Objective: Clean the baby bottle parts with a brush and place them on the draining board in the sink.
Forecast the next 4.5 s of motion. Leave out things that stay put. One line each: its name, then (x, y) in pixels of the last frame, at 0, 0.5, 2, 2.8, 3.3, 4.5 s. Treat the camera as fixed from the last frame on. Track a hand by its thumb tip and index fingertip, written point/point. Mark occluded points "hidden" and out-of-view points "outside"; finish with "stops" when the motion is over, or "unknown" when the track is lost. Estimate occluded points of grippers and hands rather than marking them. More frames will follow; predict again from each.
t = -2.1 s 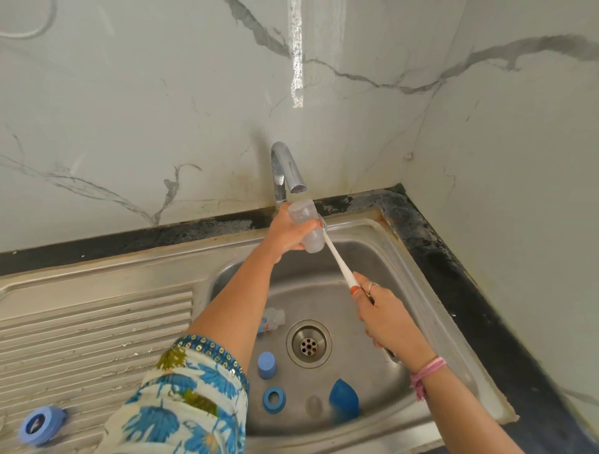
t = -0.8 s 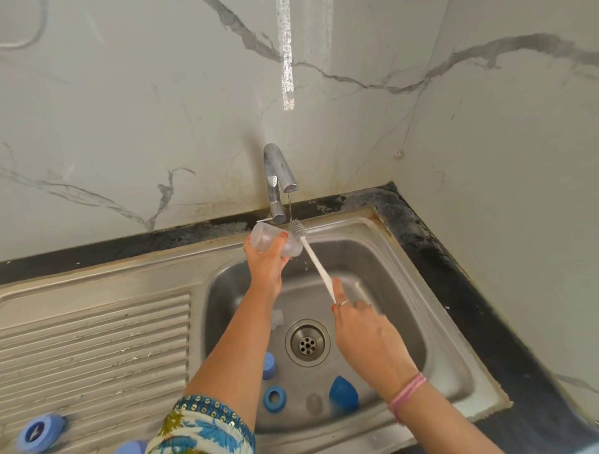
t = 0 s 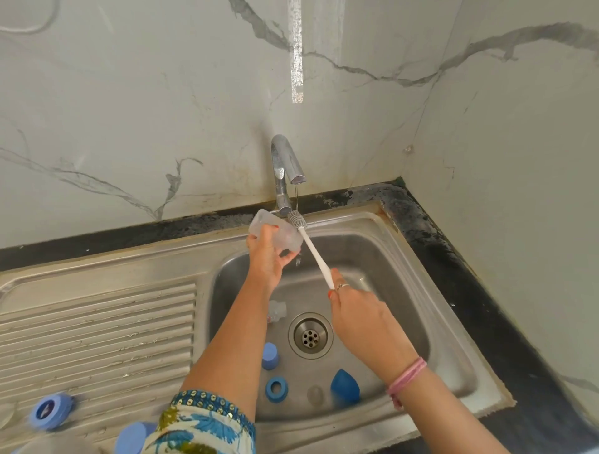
translucent baby bottle: (276, 231) (272, 225) (274, 218) (276, 225) (278, 223) (273, 223)
white and grey bottle brush: (327, 273) (325, 282) (334, 280) (332, 271) (340, 274) (338, 265)
left hand: (279, 228)/(268, 224) (280, 210)/(268, 221) (283, 202)/(271, 208) (294, 217)/(275, 220) (288, 225)/(285, 220) (284, 222)/(281, 218)
right hand: (337, 293)/(333, 264) (331, 306)/(332, 271) (339, 293)/(336, 268) (338, 277)/(335, 259) (347, 281)/(342, 272) (348, 274)/(341, 256)

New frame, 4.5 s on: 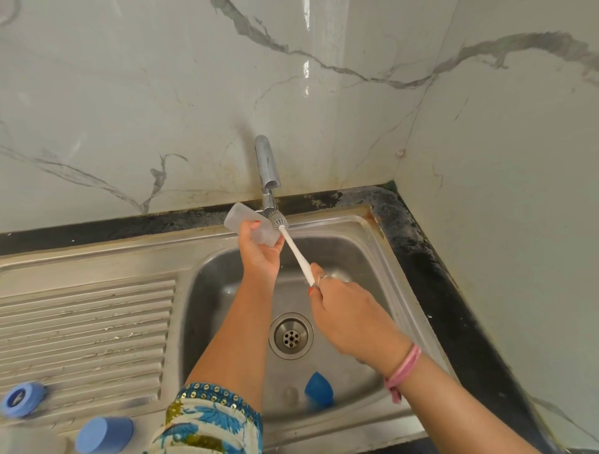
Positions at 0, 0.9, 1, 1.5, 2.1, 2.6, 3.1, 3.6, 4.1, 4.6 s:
translucent baby bottle: (252, 225) (253, 218) (256, 215) (252, 210) (251, 199) (263, 220) (274, 228) (266, 231) (260, 221) (261, 226)
white and grey bottle brush: (308, 273) (322, 280) (324, 280) (327, 283) (318, 285) (317, 282) (321, 273) (326, 245) (309, 269) (317, 276)
left hand: (263, 224)/(261, 220) (254, 206)/(262, 221) (259, 209)/(263, 222) (276, 204)/(267, 207) (275, 190)/(273, 192) (280, 210)/(279, 214) (285, 212)/(279, 222) (278, 208)/(269, 223) (269, 206)/(272, 213) (269, 213)/(253, 222)
right hand: (315, 283)/(314, 264) (335, 298)/(322, 265) (340, 304)/(326, 270) (336, 291)/(321, 291) (326, 291)/(305, 289) (318, 286)/(302, 287) (327, 275)/(320, 276) (350, 248)/(326, 222) (316, 278)/(307, 273) (320, 281)/(312, 276)

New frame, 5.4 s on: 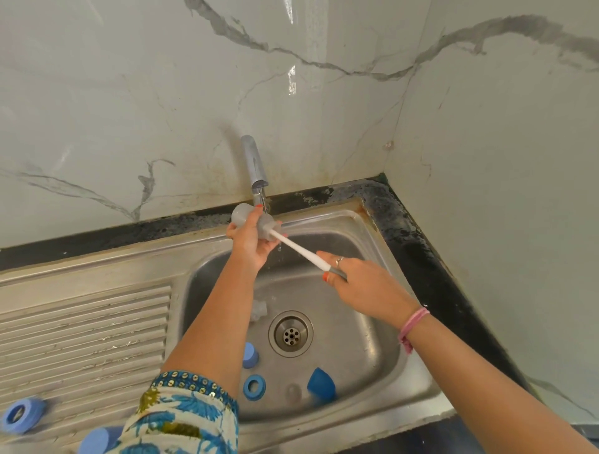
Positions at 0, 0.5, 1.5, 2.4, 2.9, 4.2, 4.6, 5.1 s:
translucent baby bottle: (255, 222) (258, 215) (256, 216) (249, 220) (271, 235) (262, 231) (263, 230) (254, 249)
white and grey bottle brush: (319, 262) (327, 254) (335, 259) (367, 261) (376, 268) (373, 283) (375, 282) (362, 290)
left hand: (268, 208)/(248, 216) (272, 203)/(254, 209) (266, 201)/(245, 211) (261, 206)/(241, 214) (290, 252)/(267, 226) (252, 218)/(263, 233) (253, 217)/(262, 231) (264, 239)/(244, 244)
right hand: (325, 271)/(315, 248) (329, 262)/(319, 240) (342, 266)/(329, 241) (380, 273)/(361, 251) (383, 280)/(373, 259) (381, 298)/(368, 277) (382, 295)/(368, 276) (370, 304)/(357, 282)

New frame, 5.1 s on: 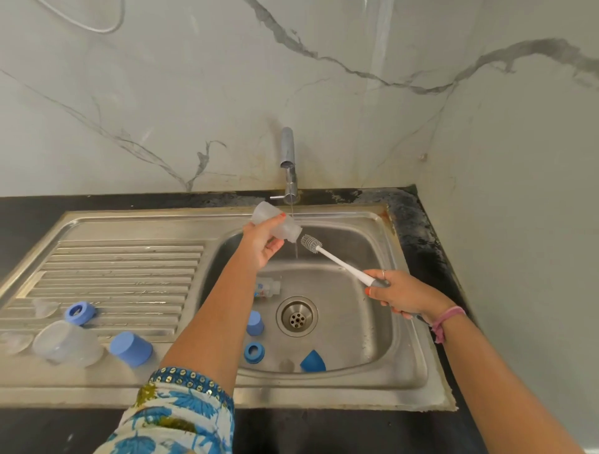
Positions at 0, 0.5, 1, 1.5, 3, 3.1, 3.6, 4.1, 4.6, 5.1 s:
translucent baby bottle: (276, 223) (248, 239) (155, 260) (104, 307) hidden (103, 304) stops
white and grey bottle brush: (364, 278) (331, 282) (288, 293) (274, 306) (301, 317) (305, 320) (336, 307) (340, 297) stops
left hand: (285, 215)/(269, 220) (256, 254)/(238, 220) (162, 276)/(149, 243) (122, 308)/(109, 286) (175, 260)/(157, 245) (198, 263)/(189, 247) (279, 342)/(286, 332) (286, 356)/(286, 353) (280, 363)/(281, 355) (259, 325)/(264, 315)
right hand: (368, 290)/(362, 271) (333, 294)/(328, 275) (287, 307)/(290, 298) (267, 320)/(279, 304) (298, 333)/(307, 317) (304, 335)/(310, 320) (341, 317)/(338, 308) (343, 305)/(342, 305) stops

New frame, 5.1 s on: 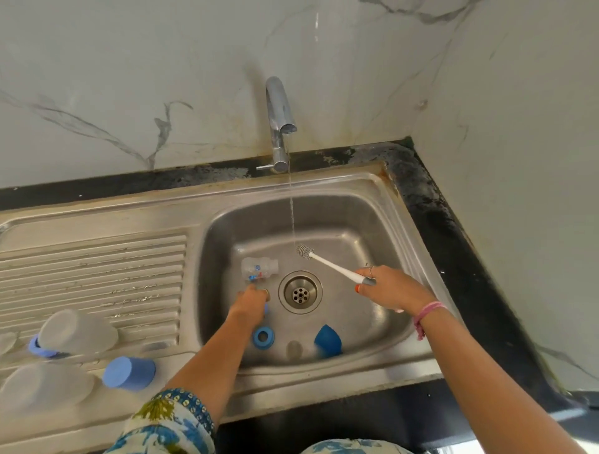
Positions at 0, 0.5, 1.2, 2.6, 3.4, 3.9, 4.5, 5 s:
white and grey bottle brush: (352, 275) (367, 265) (376, 250) (338, 252) (342, 243) (344, 246) (344, 241) (335, 244)
small light blue bottle cap: (265, 307) (297, 209) (291, 201) (292, 193) (292, 194) (298, 190) (295, 185) (287, 184)
left hand: (263, 310)/(266, 297) (290, 201)/(295, 209) (287, 187)/(287, 197) (293, 171)/(296, 182) (286, 183)/(290, 186) (288, 177)/(292, 183) (285, 175)/(292, 185) (290, 166)/(297, 183)
right hand: (359, 286)/(355, 280) (368, 275)/(367, 260) (379, 257)/(377, 245) (346, 257)/(333, 258) (349, 251)/(343, 231) (345, 255)/(342, 240) (344, 251)/(341, 238) (336, 249)/(323, 247)

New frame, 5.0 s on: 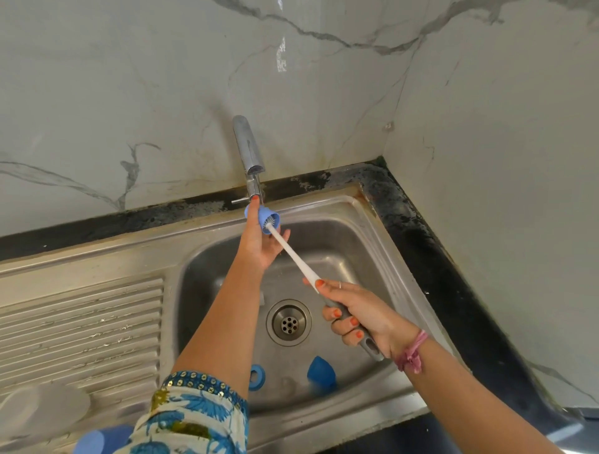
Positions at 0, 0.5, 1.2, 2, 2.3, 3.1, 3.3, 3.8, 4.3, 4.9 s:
white and grey bottle brush: (315, 280) (320, 284) (324, 285) (357, 279) (357, 281) (346, 299) (332, 313) (294, 322) (275, 343) (303, 331)
small light blue bottle cap: (264, 217) (267, 223) (257, 223) (276, 222) (272, 230) (259, 238) (246, 264) (145, 343) (112, 394) (92, 380)
left hand: (265, 200)/(274, 215) (269, 207)/(274, 215) (251, 212)/(269, 218) (267, 211)/(283, 219) (279, 222)/(269, 221) (272, 243)/(252, 228) (252, 274)/(236, 252) (137, 355)/(138, 325) (108, 401)/(101, 376) (197, 322)/(190, 302)
right hand: (317, 286)/(305, 283) (324, 286)/(307, 288) (328, 293)/(314, 295) (358, 283)/(348, 292) (357, 285)/(349, 293) (345, 311)/(345, 314) (332, 325)/(336, 329) (289, 337)/(297, 343) (270, 358)/(277, 364) (294, 343)/(304, 353)

